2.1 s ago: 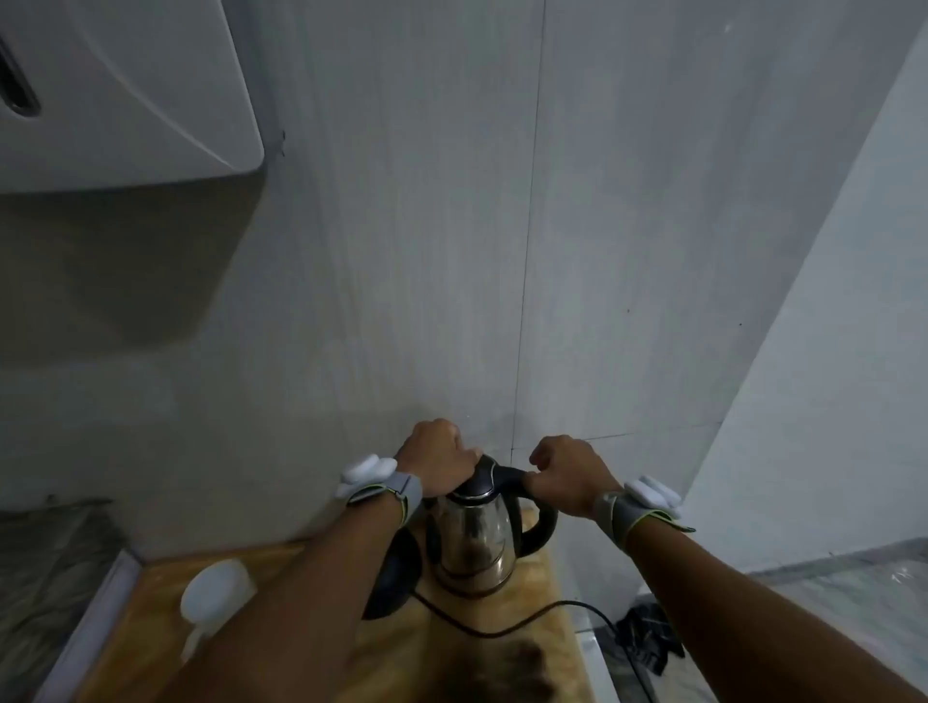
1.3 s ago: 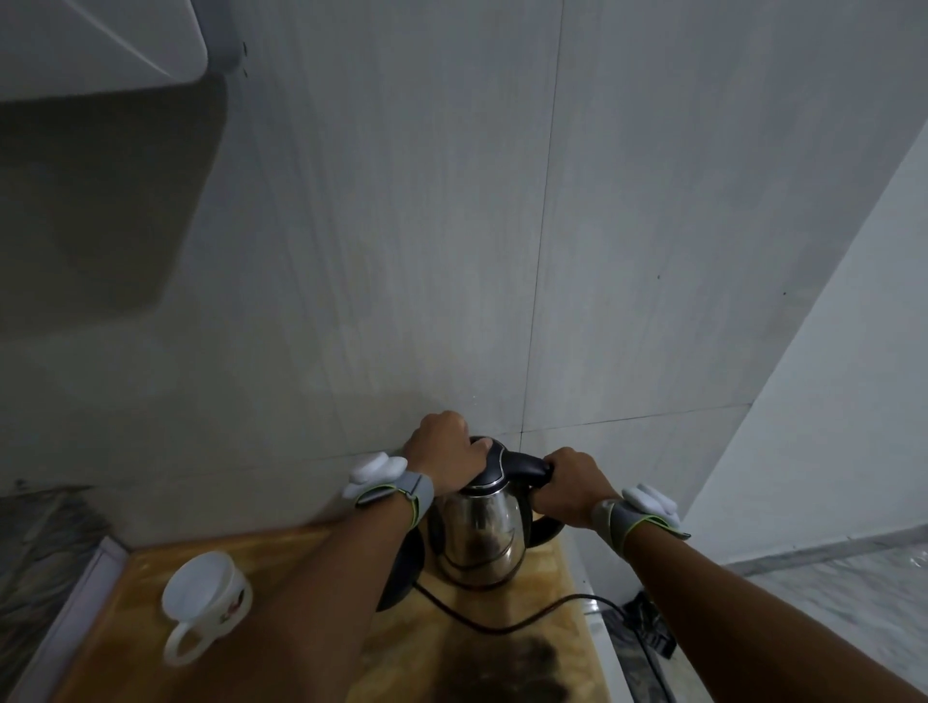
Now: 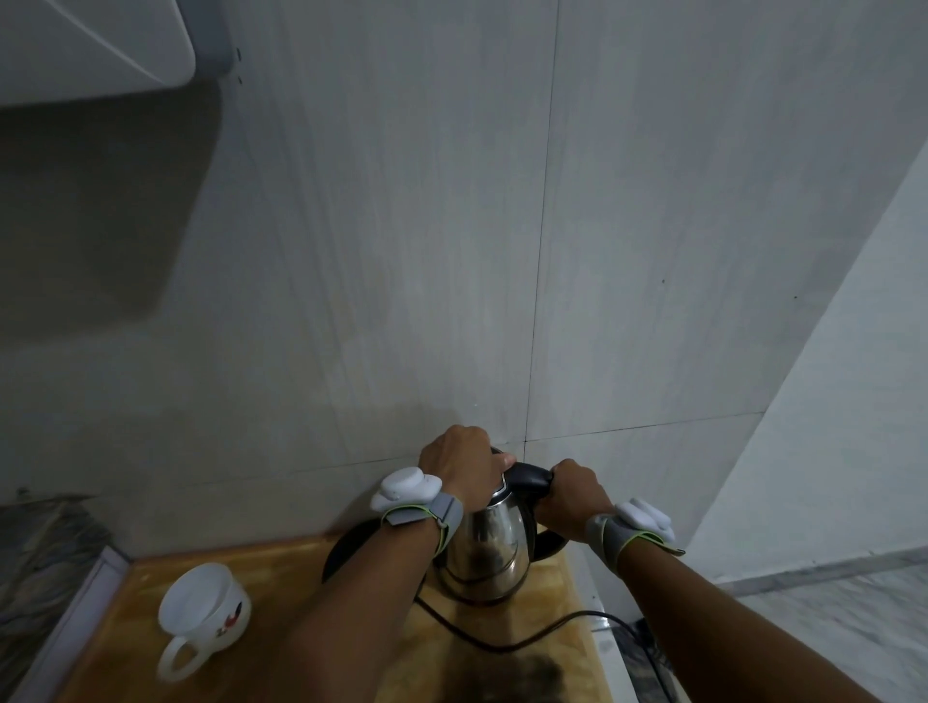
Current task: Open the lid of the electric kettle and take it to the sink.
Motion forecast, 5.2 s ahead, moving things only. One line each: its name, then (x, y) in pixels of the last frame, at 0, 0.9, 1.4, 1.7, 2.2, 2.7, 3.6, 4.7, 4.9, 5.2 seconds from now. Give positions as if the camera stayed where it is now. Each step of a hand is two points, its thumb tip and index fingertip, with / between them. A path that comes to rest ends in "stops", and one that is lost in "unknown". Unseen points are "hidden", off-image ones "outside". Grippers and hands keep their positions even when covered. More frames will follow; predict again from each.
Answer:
stainless steel electric kettle: (487, 535) (491, 537) (492, 537) (490, 537) (488, 541) (490, 539) (478, 526) (310, 467) (220, 461) (26, 468)
left hand: (511, 448)/(479, 465) (505, 447)/(484, 462) (511, 450)/(490, 458) (518, 454)/(489, 459) (515, 422)/(496, 428) (578, 417)/(553, 409) (491, 412)/(474, 420) (203, 377)/(258, 425) (108, 366)/(178, 416) outside/(10, 410)
right hand: (537, 501)/(548, 490) (533, 500)/(548, 487) (532, 499)/(548, 485) (536, 500)/(547, 488) (540, 501)/(548, 492) (540, 499)/(547, 494) (533, 497)/(535, 500) (402, 405)/(403, 406) (329, 388)/(331, 395) (171, 383)/(177, 386)

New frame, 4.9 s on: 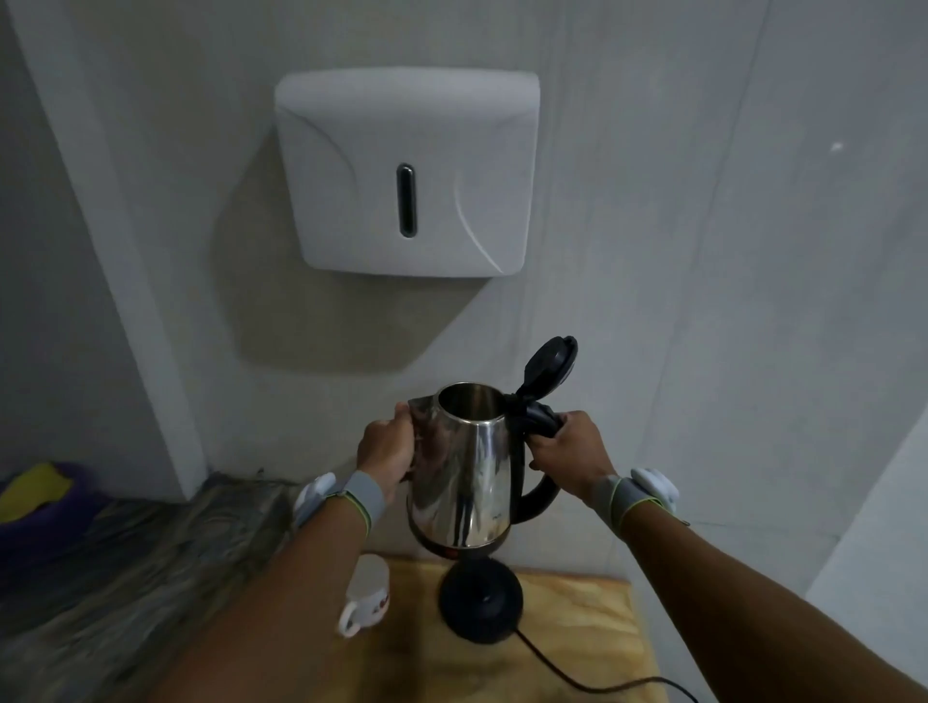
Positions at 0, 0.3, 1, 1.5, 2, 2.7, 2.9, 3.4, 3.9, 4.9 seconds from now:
stainless steel electric kettle: (467, 468) (385, 449) (208, 431) (133, 422) (66, 404) outside outside outside outside outside
left hand: (403, 400)/(419, 437) (322, 385)/(345, 415) (119, 363)/(154, 395) (21, 358)/(60, 389) outside outside outside outside outside outside
right hand: (526, 438)/(526, 442) (445, 417)/(446, 419) (275, 392)/(275, 392) (198, 374)/(201, 378) (137, 349)/(142, 358) outside outside outside outside outside

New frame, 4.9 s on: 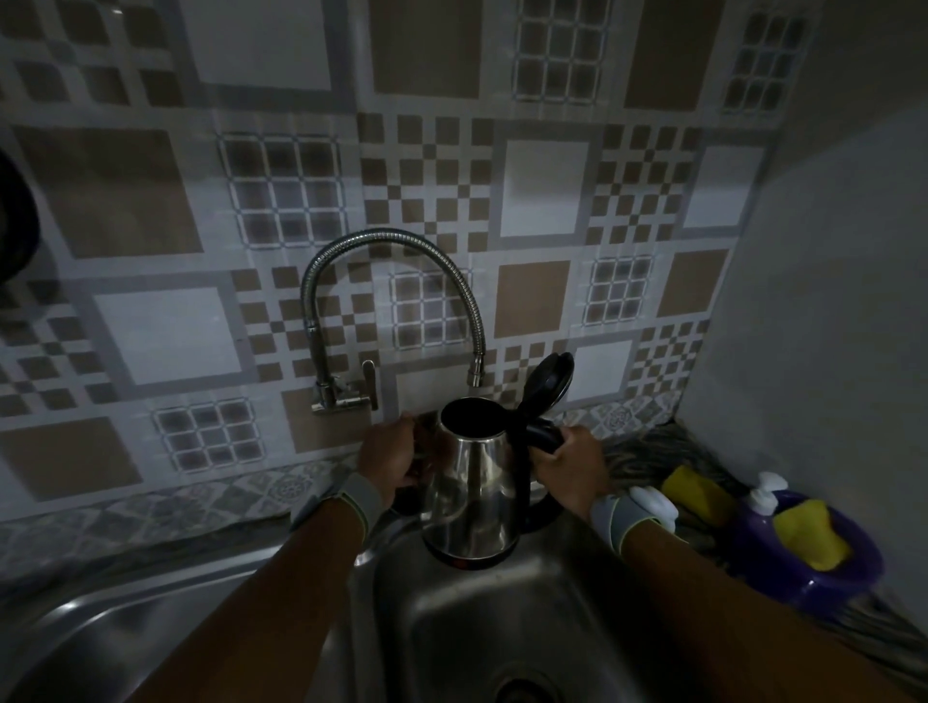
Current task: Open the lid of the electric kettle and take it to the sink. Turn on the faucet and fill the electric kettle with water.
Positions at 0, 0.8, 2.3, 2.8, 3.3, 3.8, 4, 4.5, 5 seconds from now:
left hand: (408, 415)/(422, 432) (399, 393)/(410, 400) (369, 369)/(374, 382) stops

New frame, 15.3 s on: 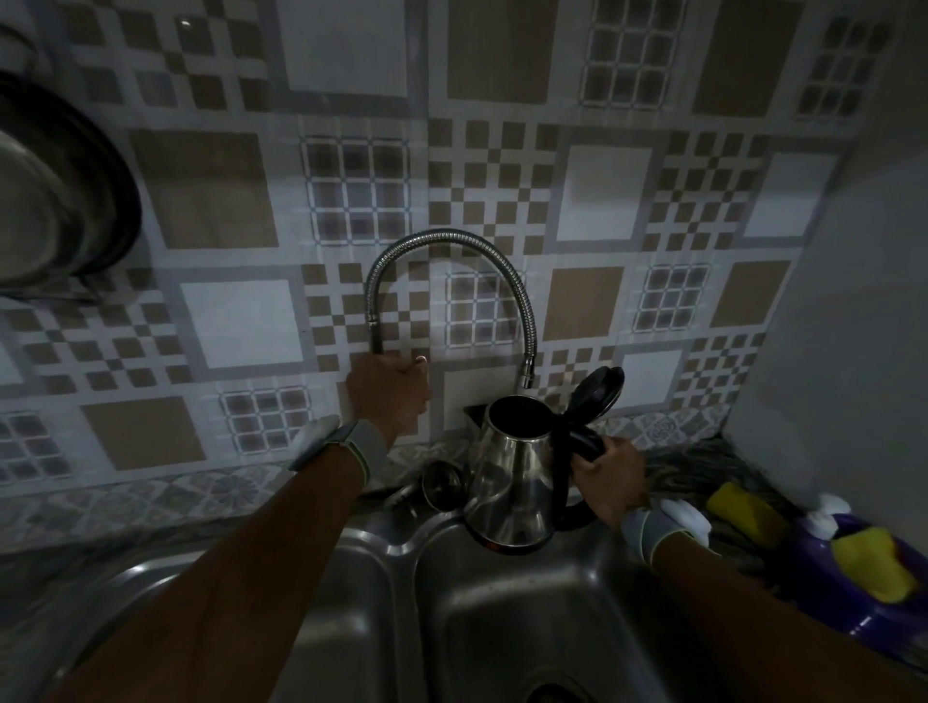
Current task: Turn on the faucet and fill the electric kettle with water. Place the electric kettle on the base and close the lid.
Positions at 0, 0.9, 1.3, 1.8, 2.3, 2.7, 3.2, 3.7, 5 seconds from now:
stainless steel electric kettle: (515, 473) (612, 496) (698, 506) (877, 560) outside outside hidden hidden hidden
left hand: (420, 361)/(426, 384) (525, 433)/(532, 455) (621, 420)/(634, 440) (775, 440)/(787, 457) outside outside unknown
right hand: (577, 455)/(583, 456) (685, 467)/(707, 488) (794, 480)/(822, 509) outside outside unknown

